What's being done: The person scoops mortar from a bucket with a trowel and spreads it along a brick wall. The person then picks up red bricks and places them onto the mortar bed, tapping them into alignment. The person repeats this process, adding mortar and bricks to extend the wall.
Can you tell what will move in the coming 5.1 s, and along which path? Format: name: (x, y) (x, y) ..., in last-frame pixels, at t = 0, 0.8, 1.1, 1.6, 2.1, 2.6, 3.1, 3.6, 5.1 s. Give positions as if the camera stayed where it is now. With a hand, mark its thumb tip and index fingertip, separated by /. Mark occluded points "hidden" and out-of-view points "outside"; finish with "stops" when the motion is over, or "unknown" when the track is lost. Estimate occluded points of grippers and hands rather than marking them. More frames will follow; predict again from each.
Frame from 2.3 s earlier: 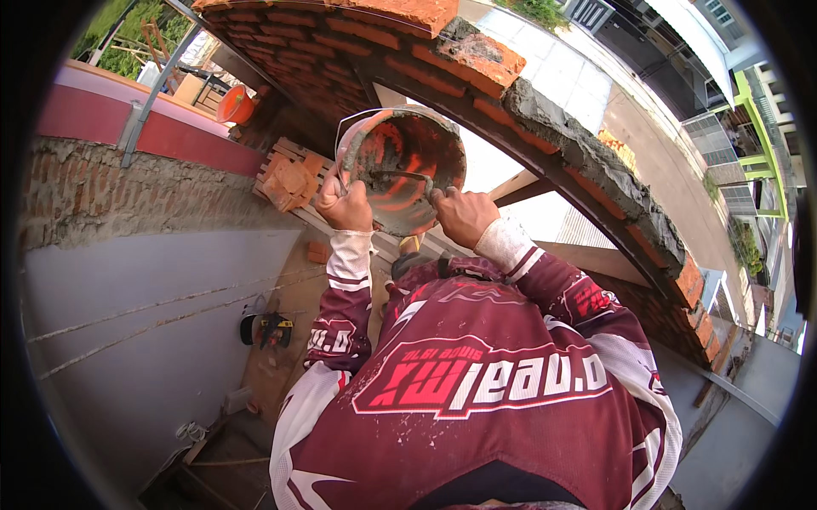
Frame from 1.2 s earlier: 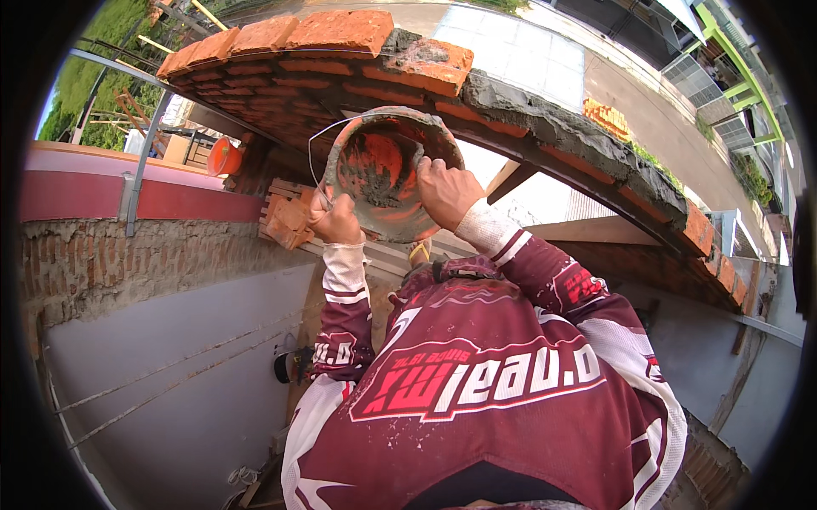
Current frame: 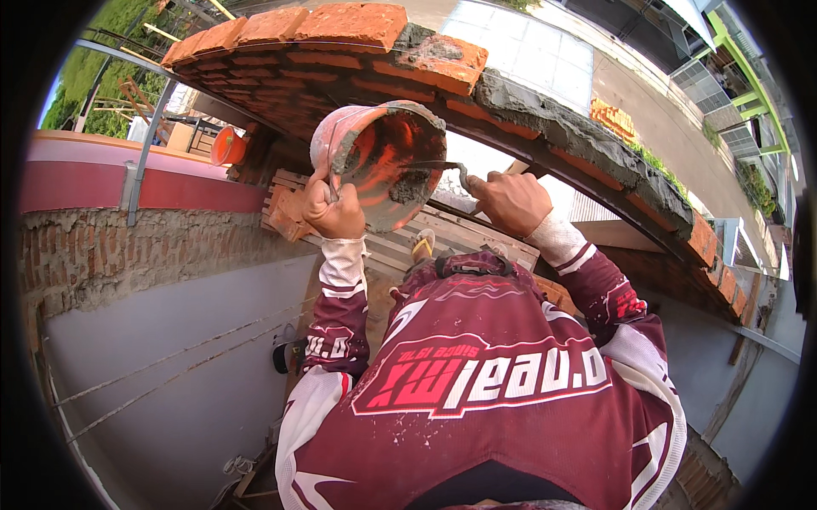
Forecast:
mortar-stained orange bucket: (380, 163) (383, 192) (382, 204) (360, 279) (300, 355) (313, 287) stops
wooden-handled trowel: (431, 175) (413, 225) (415, 194) (388, 200) (383, 211) (377, 204) (372, 159) (272, 172) (323, 81)
left hand: (340, 186)/(337, 196) (359, 197)/(344, 179) (367, 233)/(367, 235) (352, 296)/(365, 296) (290, 377)/(306, 370) (387, 249)/(383, 260) (380, 293)/(377, 297) (385, 292)/(385, 295) (371, 289)/(372, 292)
right hand: (477, 203)/(470, 180) (427, 214)/(422, 229) (442, 191)/(438, 191) (425, 200)/(421, 201) (414, 209)/(416, 209) (412, 210)/(411, 206) (403, 167)/(403, 148) (303, 160)/(310, 157) (329, 107)/(344, 98)

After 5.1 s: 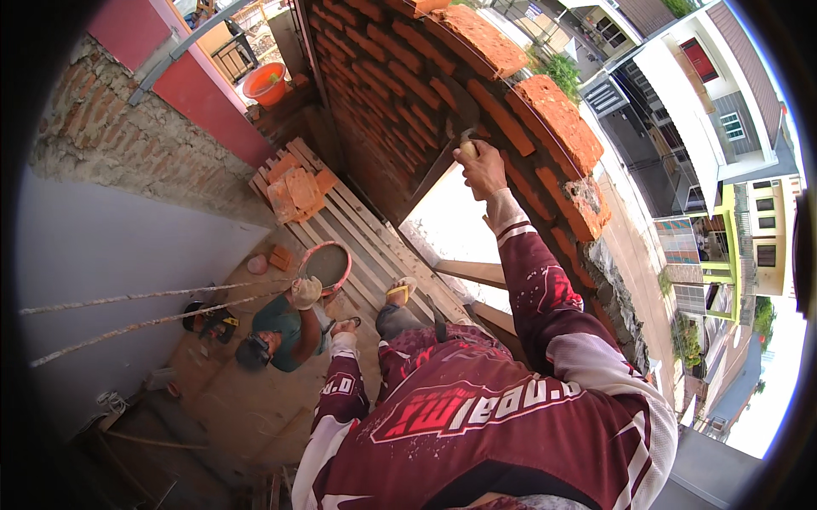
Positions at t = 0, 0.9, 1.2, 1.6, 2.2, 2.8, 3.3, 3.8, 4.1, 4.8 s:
wooden-handled trowel: (462, 121) (523, 250) (550, 334) (512, 402) (510, 388) (538, 324) (556, 291) (483, 241) (476, 277) (398, 269)
left hand: (351, 318)/(349, 320) (372, 301)/(369, 303) (399, 291)/(391, 296) (417, 274)/(411, 274) (426, 297)/(418, 303) (407, 345)/(396, 336) (400, 326)/(392, 323) (365, 304)/(362, 302) (398, 317)/(393, 315) (417, 349)/(397, 335)
right hand: (455, 153)/(464, 150) (515, 286)/(521, 276) (534, 355)/(537, 353) (493, 404)/(492, 410) (491, 398)/(489, 401) (536, 351)/(543, 340) (565, 334)/(568, 312) (512, 282)/(516, 264) (486, 303)/(487, 304) (398, 280)/(403, 282)

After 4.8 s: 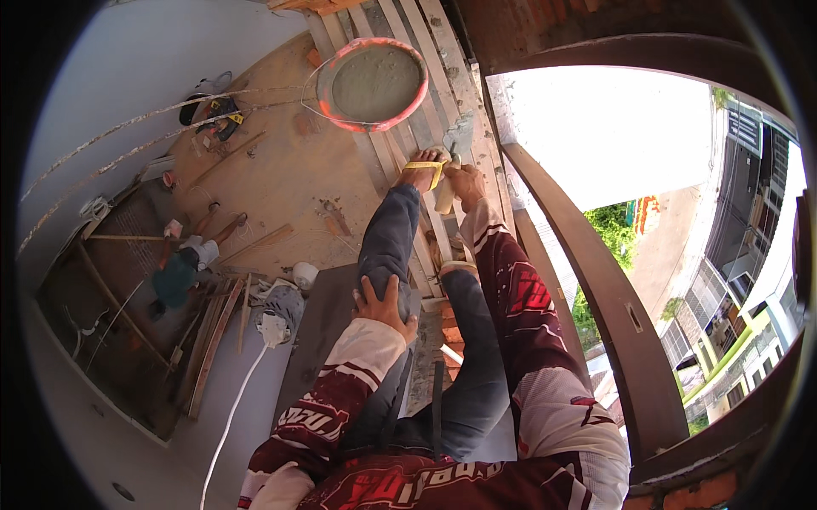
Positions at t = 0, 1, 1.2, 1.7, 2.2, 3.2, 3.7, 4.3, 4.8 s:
wooden-handled trowel: (454, 153) (431, 116) stops
white-handled hammer: (463, 374) (463, 374) (463, 374) (463, 374) (463, 374) (454, 352) (417, 305) (446, 318) (446, 318)
left hand: (409, 320)/(391, 277) (402, 295)/(398, 276) (411, 279)/(405, 262) (420, 219)/(409, 188) (397, 266)/(419, 198) (397, 373)/(412, 349) (404, 371)/(418, 352) (409, 375)/(422, 357) (408, 367)/(425, 352)
right hand: (446, 168)/(452, 172) (512, 307)/(509, 308) (519, 315)/(514, 314) (488, 353)/(507, 356) (461, 333)/(452, 334) (435, 331)/(428, 330) (413, 285)/(403, 280) (428, 319)/(415, 326) (460, 338)/(480, 357)

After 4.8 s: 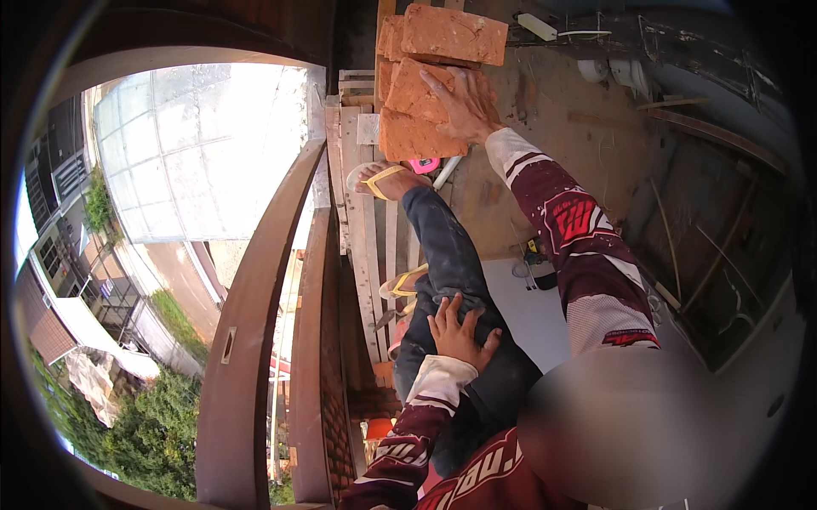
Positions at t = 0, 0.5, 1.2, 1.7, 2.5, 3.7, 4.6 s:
red brick: (431, 93) (350, 270) (375, 389) (370, 389) (409, 423) (586, 336) (504, 422)
red brick: (421, 138) (421, 138) (416, 133) (417, 137) (594, 309) outside outside
left hand: (495, 332)/(476, 305) (354, 274)/(337, 268) (387, 405)/(360, 401) (393, 399)/(366, 393) (423, 416)/(412, 415) (567, 326)/(572, 322) (505, 414)/(508, 411)
right hand: (445, 126)/(425, 71) (393, 269)/(371, 193) (440, 143)/(411, 125) (429, 166)/(416, 123) (606, 351)/(619, 259) outside outside

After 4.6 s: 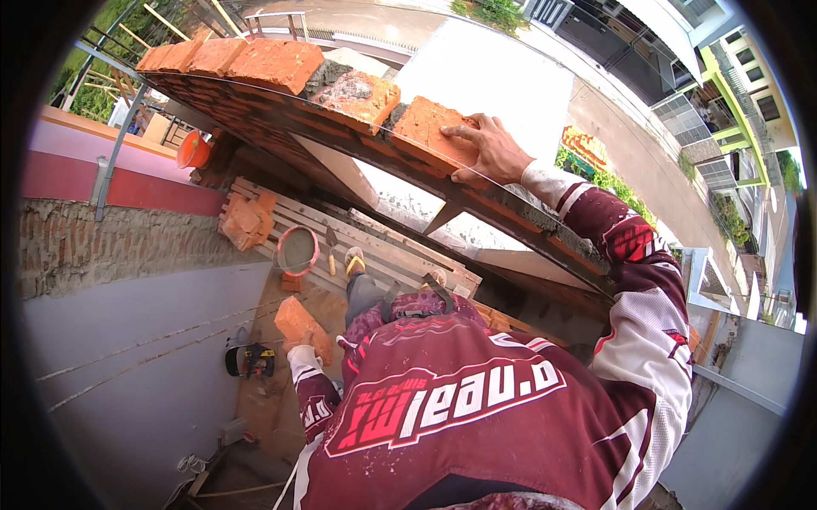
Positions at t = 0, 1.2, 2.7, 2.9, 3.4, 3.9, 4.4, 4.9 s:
red brick: (303, 328) (505, 240) (544, 198) (546, 195) (548, 202) (548, 205) (543, 215) (544, 216)
red brick: (438, 135) (455, 144) (455, 144) (455, 144) (459, 143) (472, 141) stops
left hand: (311, 330)/(295, 330) (514, 249)/(503, 231) (331, 306)/(324, 301) (343, 287)/(336, 278) (446, 193)/(444, 138) (456, 200)/(457, 121) stops
right hand: (456, 177)/(445, 132) (501, 306)/(540, 238) (564, 240)/(564, 184) (562, 238)/(569, 178) (559, 249)/(590, 200) (554, 253)/(583, 198) (555, 254)/(573, 209) (552, 255)/(572, 211)

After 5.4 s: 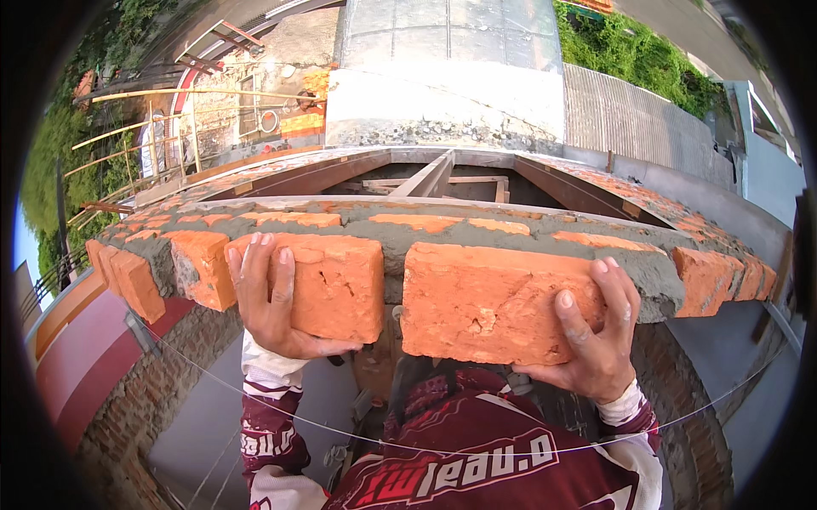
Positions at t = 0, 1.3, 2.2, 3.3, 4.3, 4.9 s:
red brick: (502, 303) (505, 302) (501, 304) (498, 297) (518, 286) (518, 286)
red brick: (308, 286) (310, 281) (310, 280) (313, 266) (310, 252) (290, 258)
left hand: (363, 341)/(289, 247) (367, 341)/(295, 245) (359, 333)/(290, 242) (357, 310)/(291, 229) (376, 275)/(325, 212) (453, 275)/(438, 219)
right hand: (523, 363)/(554, 297) (529, 366)/(567, 296) (521, 362)/(554, 297) (524, 331)/(552, 270) (532, 331)/(567, 317) (481, 364)/(491, 360)

